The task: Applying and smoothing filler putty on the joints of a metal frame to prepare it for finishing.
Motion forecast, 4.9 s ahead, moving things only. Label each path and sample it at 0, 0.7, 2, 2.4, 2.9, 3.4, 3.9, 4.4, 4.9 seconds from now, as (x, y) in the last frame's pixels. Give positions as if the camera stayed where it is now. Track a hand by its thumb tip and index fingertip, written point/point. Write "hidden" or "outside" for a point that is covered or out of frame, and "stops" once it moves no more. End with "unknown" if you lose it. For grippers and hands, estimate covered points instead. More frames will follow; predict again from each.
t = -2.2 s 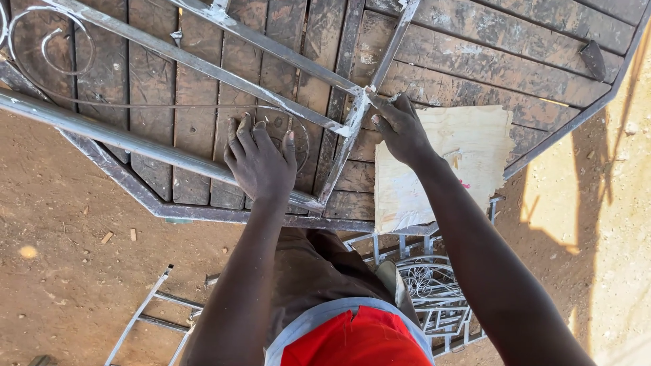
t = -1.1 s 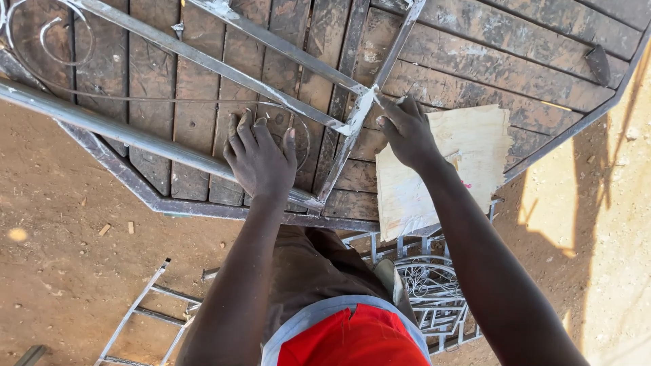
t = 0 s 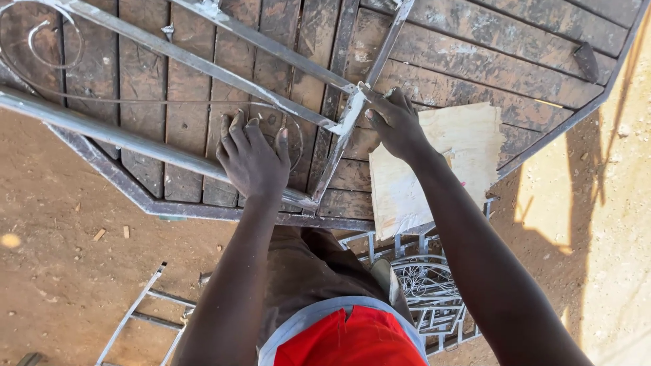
metal frame with scrollwork: (148, 43) (135, 35) (227, 75) (227, 75) (227, 75) (227, 75) outside outside outside
left hand: (284, 130)/(254, 124) (285, 129)/(255, 122) (383, 209)/(368, 219) (377, 205)/(368, 211) (374, 208)/(370, 219) outside outside outside outside
right hand: (370, 113)/(364, 93) (358, 142)/(349, 126) (415, 248)/(423, 225) (406, 250)/(408, 228) (426, 235)/(429, 213) (429, 123)/(448, 93) (390, 30)/outside (404, 28)/(421, 16) (411, 9)/(419, 12)

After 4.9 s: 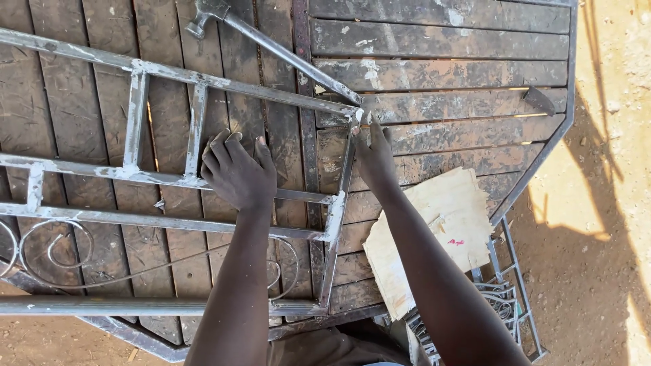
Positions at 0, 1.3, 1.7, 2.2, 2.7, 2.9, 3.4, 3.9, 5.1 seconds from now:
metal frame with scrollwork: (41, 189) (39, 186) (38, 185) (36, 185) (34, 184) (35, 184) (24, 203) (27, 203) outside
left hand: (258, 139)/(239, 138) (257, 138)/(241, 138) (259, 138)/(242, 138) (257, 137)/(242, 137) (258, 138)/(242, 137) (258, 139)/(241, 136) (245, 159)/(233, 149) (207, 324)/(215, 298) outside
right hand: (358, 129)/(367, 122) (336, 133)/(342, 105) (342, 138)/(357, 116) (349, 131)/(360, 107) (342, 124)/(350, 105) (314, 135)/(319, 98) (349, 266)/(353, 224) (343, 313)/(338, 278) (456, 326)/(460, 291)

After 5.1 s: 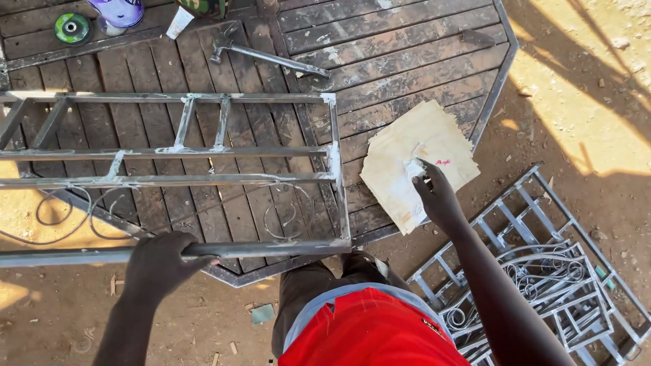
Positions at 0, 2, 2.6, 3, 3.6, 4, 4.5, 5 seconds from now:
metal frame with scrollwork: (116, 166) (195, 82) (140, 77) (44, 67) (41, 60) (40, 46) (166, 67) (204, 76)
left hand: (214, 261)/(196, 254) (123, 30)/(119, 41) outside/(117, 24) outside outside (21, 3)/outside (150, 37)/(100, 13) outside/(95, 40)
right hand: (415, 178)/(417, 159) (428, 221)/(416, 206) (445, 194)/(438, 190) (380, 128)/(380, 118) (173, 13)/outside outside outside outside

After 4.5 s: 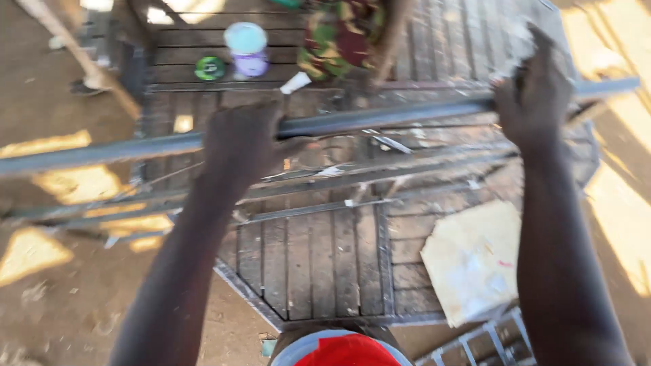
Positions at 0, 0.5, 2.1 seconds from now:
metal frame with scrollwork: (320, 175) (342, 179) hidden
left hand: (311, 145)/(280, 121) (307, 107)/(268, 137) unknown
right hand: (504, 81)/(530, 24) (504, 76)/(518, 72) (451, 263)/(442, 253)

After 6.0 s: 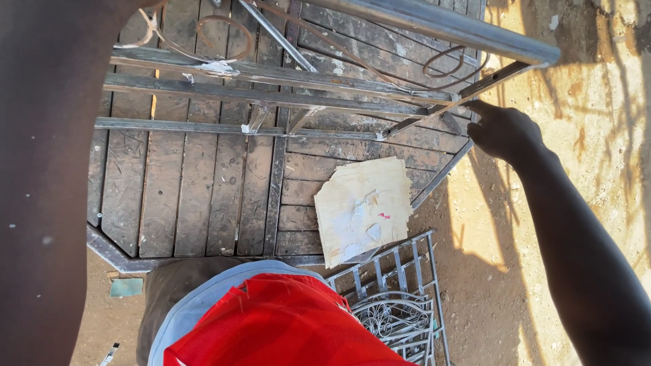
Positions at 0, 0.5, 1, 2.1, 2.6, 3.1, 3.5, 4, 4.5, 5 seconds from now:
metal frame with scrollwork: hidden hidden (205, 73) hidden hidden hidden (191, 131) (175, 182) (176, 242) (181, 249)
right hand: (474, 125)/(463, 104) (467, 120)/(462, 93) (381, 219)/(380, 206) (326, 262)/(328, 247) (318, 273)/(322, 254) (309, 274)/(314, 250) (289, 271)/(293, 246) (304, 263)/(302, 246) (405, 238)/(412, 223) (339, 252)/(351, 223)

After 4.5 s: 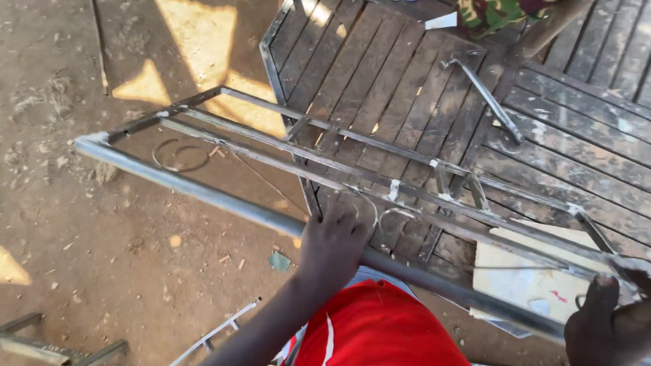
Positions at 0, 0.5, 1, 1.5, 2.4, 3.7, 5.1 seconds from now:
metal frame with scrollwork: (394, 190) (390, 200) (396, 199) (397, 198) (357, 178) (262, 173) (259, 167)
left hand: (352, 239)/(365, 214) (347, 262)/(352, 252) (347, 269)/(361, 244) (340, 276)/(343, 255) (208, 209)/(216, 204) (205, 222)/(213, 223) (211, 217)/(219, 212)
right hand: (610, 277)/(624, 266) (523, 256)/(546, 233) (485, 276)/(486, 261) (452, 284)/(463, 259) (458, 211)/(479, 183) (197, 149)/(203, 145) (198, 143)/(201, 123)

